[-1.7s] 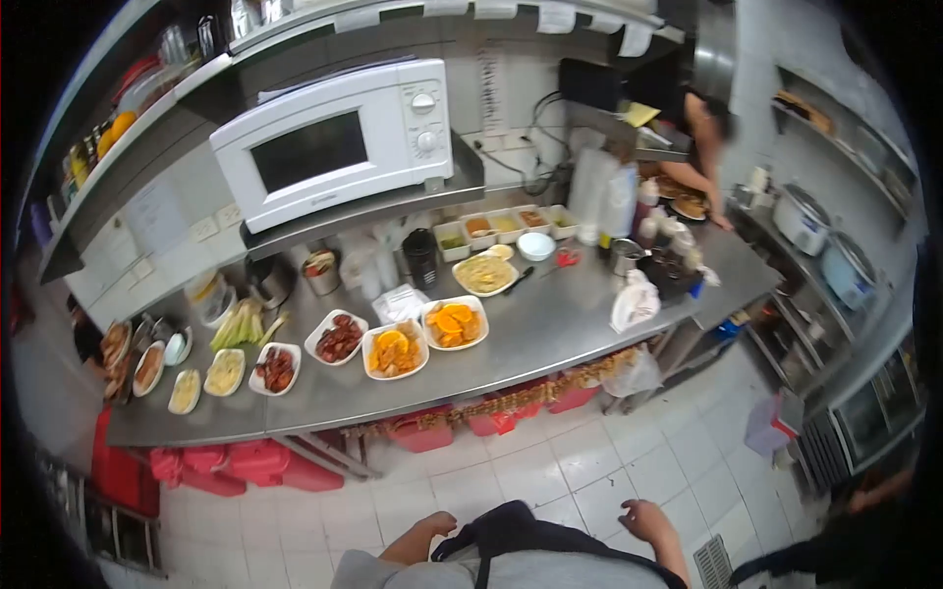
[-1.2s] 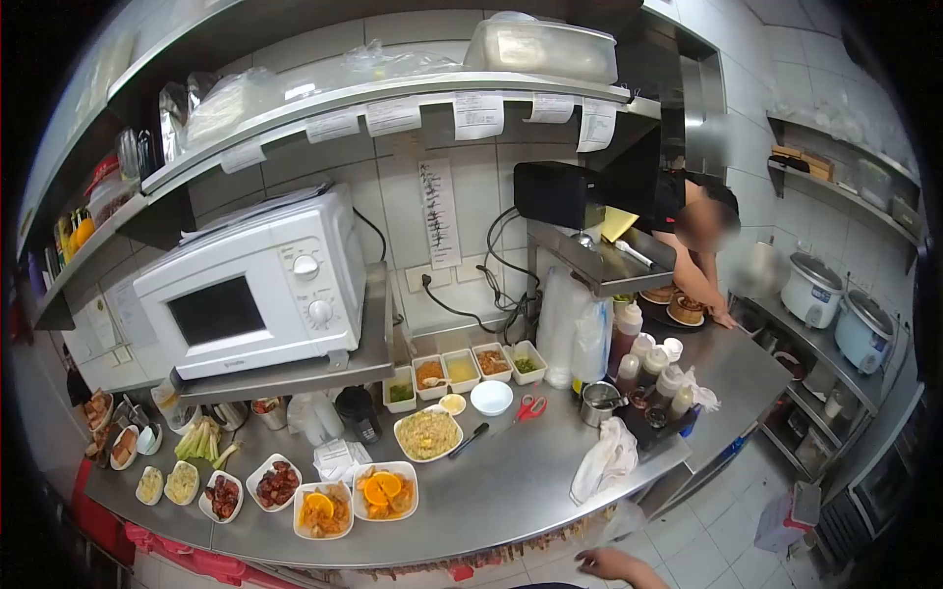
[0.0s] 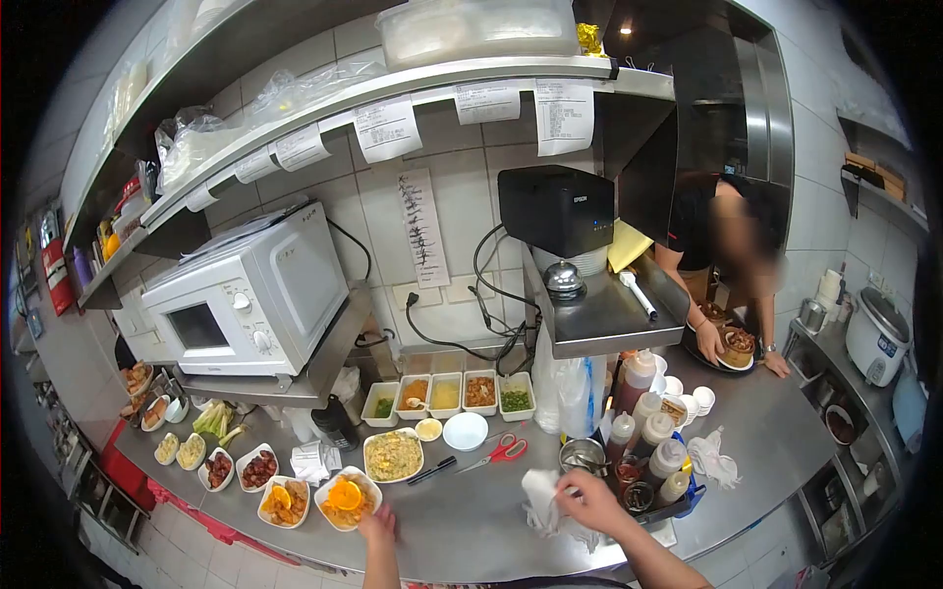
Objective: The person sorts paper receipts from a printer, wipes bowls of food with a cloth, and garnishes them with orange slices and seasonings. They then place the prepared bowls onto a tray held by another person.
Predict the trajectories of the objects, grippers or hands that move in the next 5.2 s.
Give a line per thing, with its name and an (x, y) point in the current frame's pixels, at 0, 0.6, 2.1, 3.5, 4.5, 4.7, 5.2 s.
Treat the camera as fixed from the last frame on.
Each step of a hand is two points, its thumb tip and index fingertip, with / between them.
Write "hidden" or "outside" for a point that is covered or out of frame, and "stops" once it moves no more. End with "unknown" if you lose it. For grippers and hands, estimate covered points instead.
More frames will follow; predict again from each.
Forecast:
white bowl of fried food with two orange slices: (348, 499) (445, 538) (487, 525) (476, 516) (490, 523) (486, 523) (481, 520)
white wiping cloth: (548, 504) (535, 510) (480, 480) hidden (478, 477) (517, 484) (545, 495)
left hand: (357, 510)/(365, 505) (418, 554)/(426, 560) (453, 552)/(450, 516) (428, 518)/(449, 492) (444, 524)/(471, 502) (443, 526)/(467, 504) (437, 525)/(454, 498)
right hand: (558, 497)/(561, 489) (512, 530)/(503, 512) (478, 469)/(470, 466) (484, 488)/(469, 490) (483, 485)/(484, 476) (503, 490)/(510, 482) (522, 482)/(513, 479)

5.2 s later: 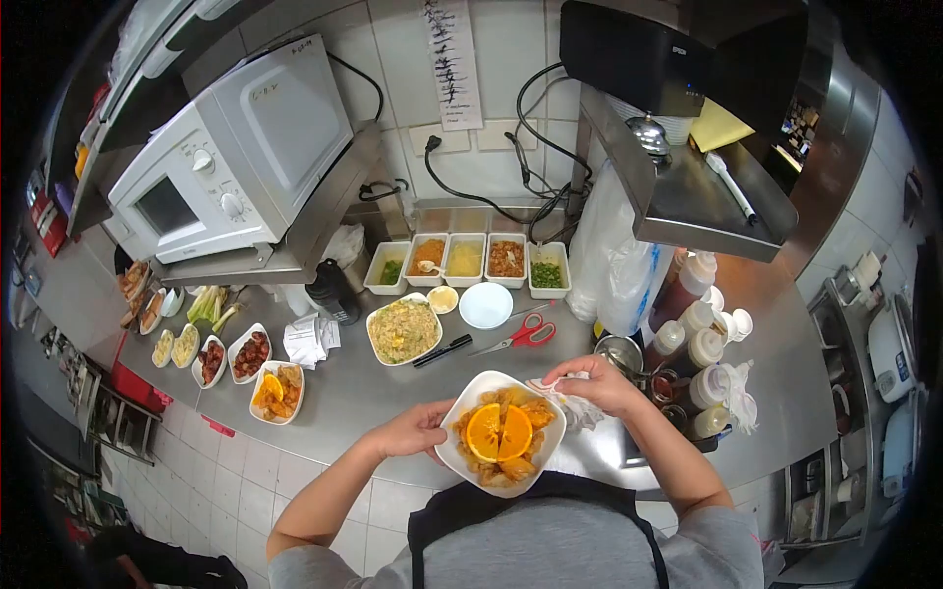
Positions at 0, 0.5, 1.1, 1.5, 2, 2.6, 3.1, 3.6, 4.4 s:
white bowl of fried food with two orange slices: (501, 433) (461, 394) (382, 337) (415, 352) (520, 400) (704, 442) (751, 411) (784, 384) (784, 384)
white bowl of fried food with orange garnish: (277, 392) (277, 392) (277, 392) (277, 392) (277, 392) (277, 392) (277, 392) (276, 392) (314, 385)
white wiping cloth: (575, 403) (546, 405) (466, 392) (520, 408) (520, 408) (520, 408) (520, 408) (520, 408) (484, 398)
left hand: (448, 439)/(472, 401) (421, 404)/(438, 369) (406, 317)/(424, 304) (397, 356)/(412, 325) (493, 412)/(492, 375) (630, 302)/(696, 324) unknown
right hand: (558, 391)/(547, 386) (566, 380)/(560, 360) (530, 343)/(520, 311) (540, 361)/(531, 359) (588, 432)/(587, 382) (773, 472)/(769, 435) unknown

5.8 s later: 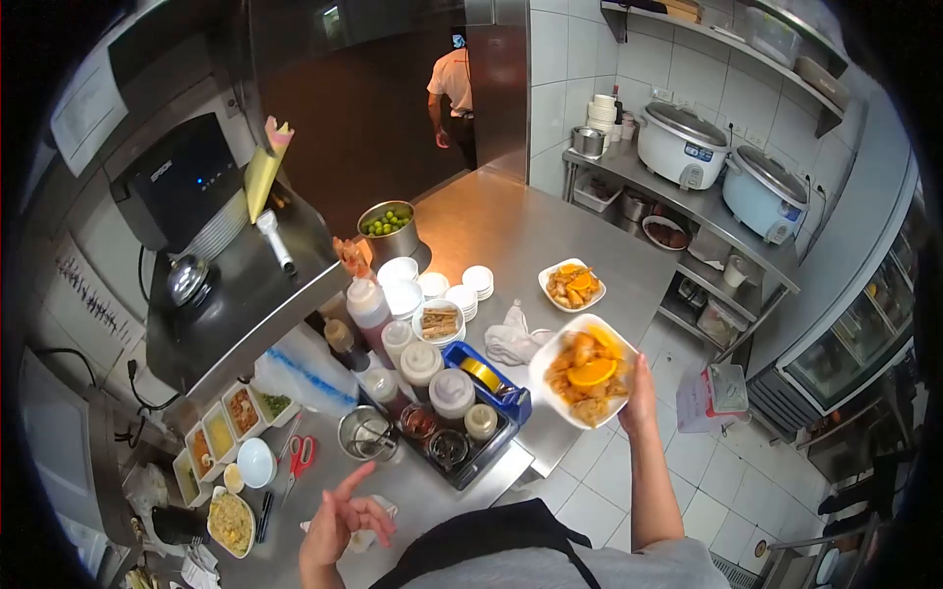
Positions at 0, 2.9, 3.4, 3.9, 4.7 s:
white bowl of fried food with orange garnish: (586, 371) (586, 309) stops
grayish white wiping cloth: (513, 339) (513, 339) (513, 339) (493, 362) (440, 423)

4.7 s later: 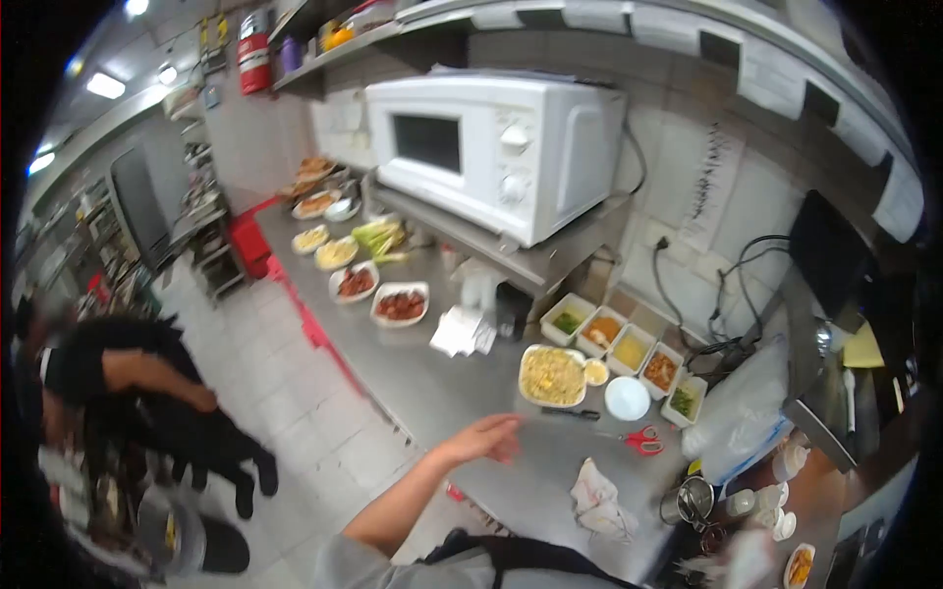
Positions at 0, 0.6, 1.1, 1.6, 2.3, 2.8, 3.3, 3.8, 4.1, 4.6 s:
grayish white wiping cloth: (737, 562) (536, 485) hidden hidden (606, 547) stops
white bowl of red glazed meat: (399, 303) (402, 305) hidden hidden (626, 470) (621, 468) (618, 470) (624, 494) stops
left hand: (511, 422)/(520, 419) (378, 306)/(384, 313) unknown
right hand: (739, 546)/(732, 541) (532, 490)/(537, 467) unknown

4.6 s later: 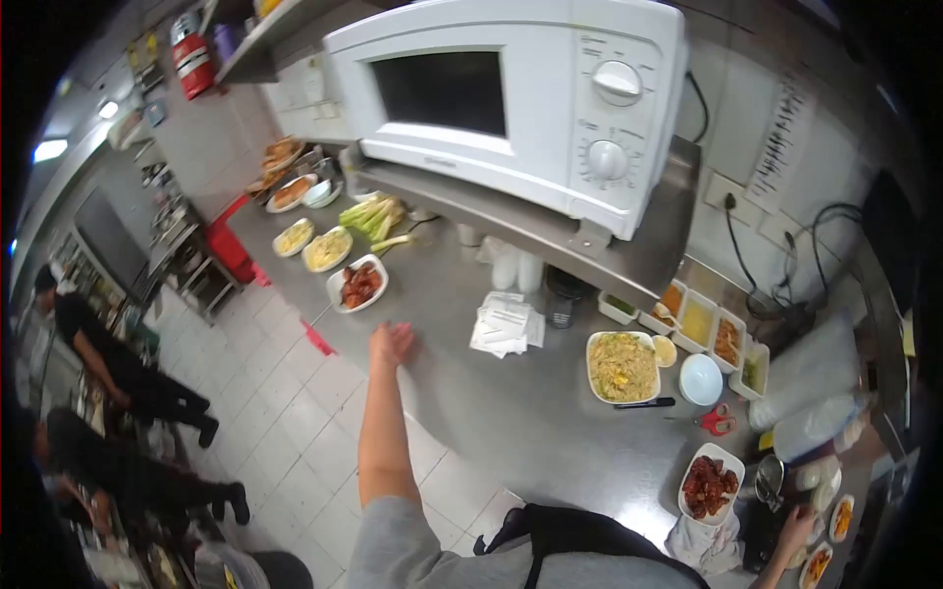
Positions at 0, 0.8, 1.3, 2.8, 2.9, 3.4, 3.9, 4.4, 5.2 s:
white bowl of red glazed meat: (358, 284) (375, 302) (552, 450) (648, 471) stops
metal spoon: hidden (779, 500) (781, 502) (799, 520) (805, 519) (768, 498) (718, 480) (725, 480) (809, 520)
left hand: (384, 319)/(388, 319) (367, 316)/(370, 309) (530, 490)/(532, 463) (588, 457)/(595, 447) stops
right hand: (797, 505)/(802, 507) (795, 518)/(801, 520) (797, 517)/(803, 518) (808, 532)/(810, 538) (812, 534)/(812, 540) (784, 511)/(786, 515) (739, 496)/(743, 496) (733, 503)/(742, 500) (816, 534)/(815, 539)

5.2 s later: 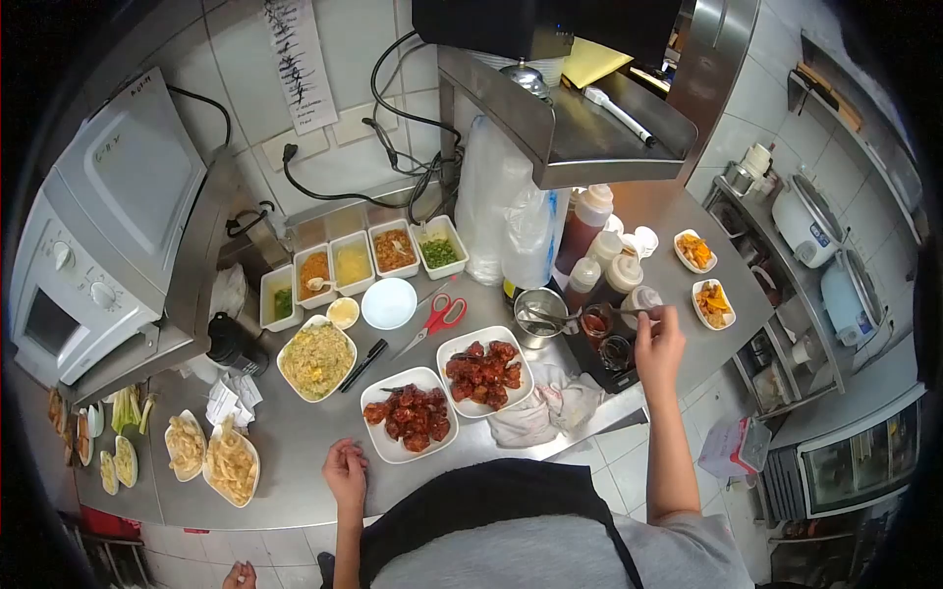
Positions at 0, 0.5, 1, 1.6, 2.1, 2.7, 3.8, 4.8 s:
metal spoon: (616, 312) (536, 315) (530, 320) hidden hidden hidden hidden hidden
small metal tongs: hidden hidden hidden (538, 323) (537, 316) (383, 412) (452, 425) (518, 345)
left hand: (350, 450)/(351, 442) (350, 452)/(352, 444) (350, 444)/(347, 433) (378, 451)/(368, 435) stops
right hand: (641, 316)/(646, 319) (547, 334)/(547, 324) (546, 342)/(549, 318) (534, 386)/(536, 383) (557, 315)/(562, 309) (408, 398)/(404, 389) (470, 431)/(477, 417) (534, 357)/(543, 344)

